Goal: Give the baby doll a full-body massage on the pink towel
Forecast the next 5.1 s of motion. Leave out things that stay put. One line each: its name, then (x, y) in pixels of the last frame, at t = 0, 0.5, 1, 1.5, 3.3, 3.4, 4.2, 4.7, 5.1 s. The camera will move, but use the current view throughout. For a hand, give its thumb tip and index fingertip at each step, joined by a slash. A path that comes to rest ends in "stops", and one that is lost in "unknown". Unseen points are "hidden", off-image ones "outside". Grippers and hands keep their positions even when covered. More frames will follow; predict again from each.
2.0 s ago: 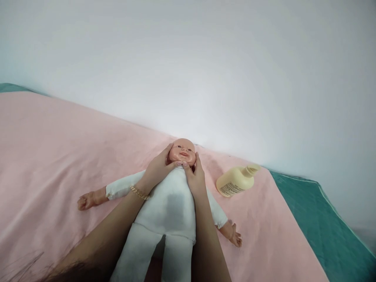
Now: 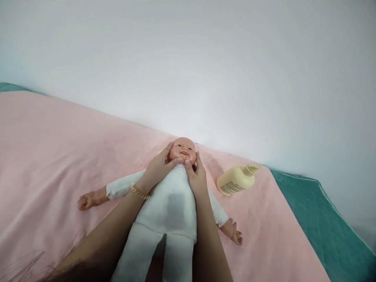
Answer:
baby doll in white outfit: (171, 203) (171, 203) (168, 201) (169, 198) (169, 198) (169, 198) (171, 196) (172, 196) (168, 195)
left hand: (180, 157)/(172, 141) (176, 156)/(172, 141) (175, 152)/(170, 141) (198, 163)/(194, 142) unknown
right hand: (187, 158)/(197, 150) (192, 157)/(197, 150) (196, 158)/(198, 151) (273, 177)/(284, 159) (180, 189)/(174, 153) (177, 187)/(167, 156) (161, 222)/(157, 200) (179, 194)/(189, 173) (189, 193)/(195, 177)

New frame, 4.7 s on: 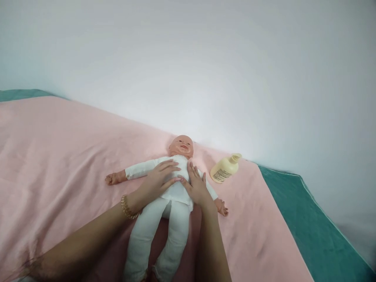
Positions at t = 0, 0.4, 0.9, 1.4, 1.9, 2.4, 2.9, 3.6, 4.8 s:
left hand: (178, 176)/(182, 171) (182, 195)/(190, 186) (173, 195)/(169, 159) (162, 195)/(163, 164) (174, 188)/(184, 179) (177, 195)/(183, 173) (163, 192)/(166, 161) (162, 192)/(166, 161) (167, 172)/(169, 157)
right hand: (180, 175)/(188, 162) (188, 175)/(193, 166) (186, 180)/(189, 167) (165, 180)/(171, 163) (183, 189)/(191, 169) unknown

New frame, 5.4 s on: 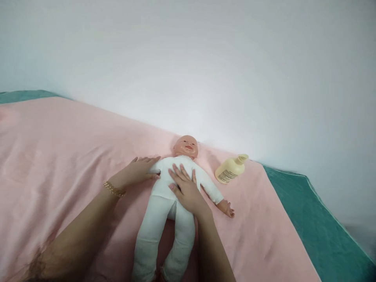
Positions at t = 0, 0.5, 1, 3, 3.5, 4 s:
left hand: (159, 174)/(159, 157) (136, 180)/(148, 168) (125, 175)/(126, 172) (163, 170)/(166, 173) (120, 171)/(119, 168) (147, 161)/(145, 154)
right hand: (170, 183)/(168, 168) (197, 188)/(200, 173) (222, 212)/(221, 205) (220, 194)/(215, 176) (229, 205)/(231, 201) (232, 187)/(231, 176)

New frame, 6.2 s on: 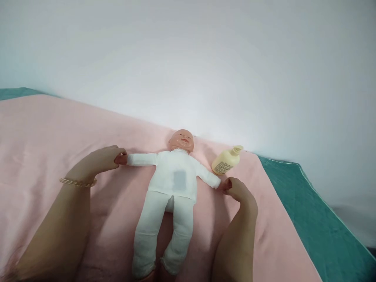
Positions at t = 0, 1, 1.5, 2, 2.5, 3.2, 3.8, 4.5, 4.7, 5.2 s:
left hand: (118, 155)/(121, 160) (177, 186)/(184, 176) (145, 160)/(147, 153) (116, 161)/(111, 162) (128, 147)/(128, 142) (171, 185)/(183, 178) (147, 160)/(153, 157) (118, 154)/(115, 156) (127, 145)/(125, 141) (173, 181)/(180, 178)
right hand: (226, 191)/(227, 188) (185, 189)/(179, 176) (221, 180)/(213, 171) (227, 190)/(226, 183) (228, 179)/(226, 167) (186, 185)/(176, 171) (223, 180)/(218, 171) (227, 189)/(223, 181) (227, 179)/(226, 168) (191, 181)/(184, 168)

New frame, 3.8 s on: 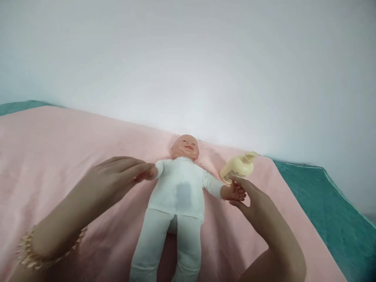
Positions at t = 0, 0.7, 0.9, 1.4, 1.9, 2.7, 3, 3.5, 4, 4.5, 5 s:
left hand: (144, 174)/(152, 170) (116, 166)/(112, 168) (123, 157)/(121, 151) (176, 197)/(183, 193) (172, 195)/(176, 191) (119, 171)/(114, 169) (130, 157)/(130, 146) (176, 197)/(187, 184) (175, 196)/(182, 188) (127, 166)/(124, 159) (124, 166)/(122, 160)
right hand: (235, 195)/(228, 184) (239, 202)/(234, 192) (240, 192)/(237, 178) (197, 198)/(187, 182) (201, 202)/(188, 189) (239, 207)/(231, 191) (238, 195)/(240, 177) (201, 204)/(189, 182) (201, 203)/(188, 187) (244, 201)/(235, 185) (242, 197)/(237, 178)

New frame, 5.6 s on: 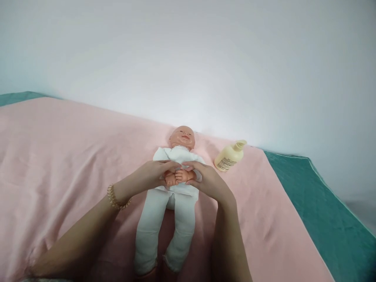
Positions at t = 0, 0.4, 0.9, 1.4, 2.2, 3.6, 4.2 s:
left hand: (170, 180)/(181, 170) (171, 180)/(178, 172) (128, 151)/(121, 146) (127, 152)/(124, 146) (167, 132)/(168, 139) (137, 192)/(135, 178) (152, 135)/(153, 134)
right hand: (189, 180)/(182, 167) (189, 181)/(180, 168) (233, 180)/(230, 174) (228, 181)/(230, 178) (207, 139)/(201, 142) (202, 207)/(206, 188) (214, 154)/(212, 146)

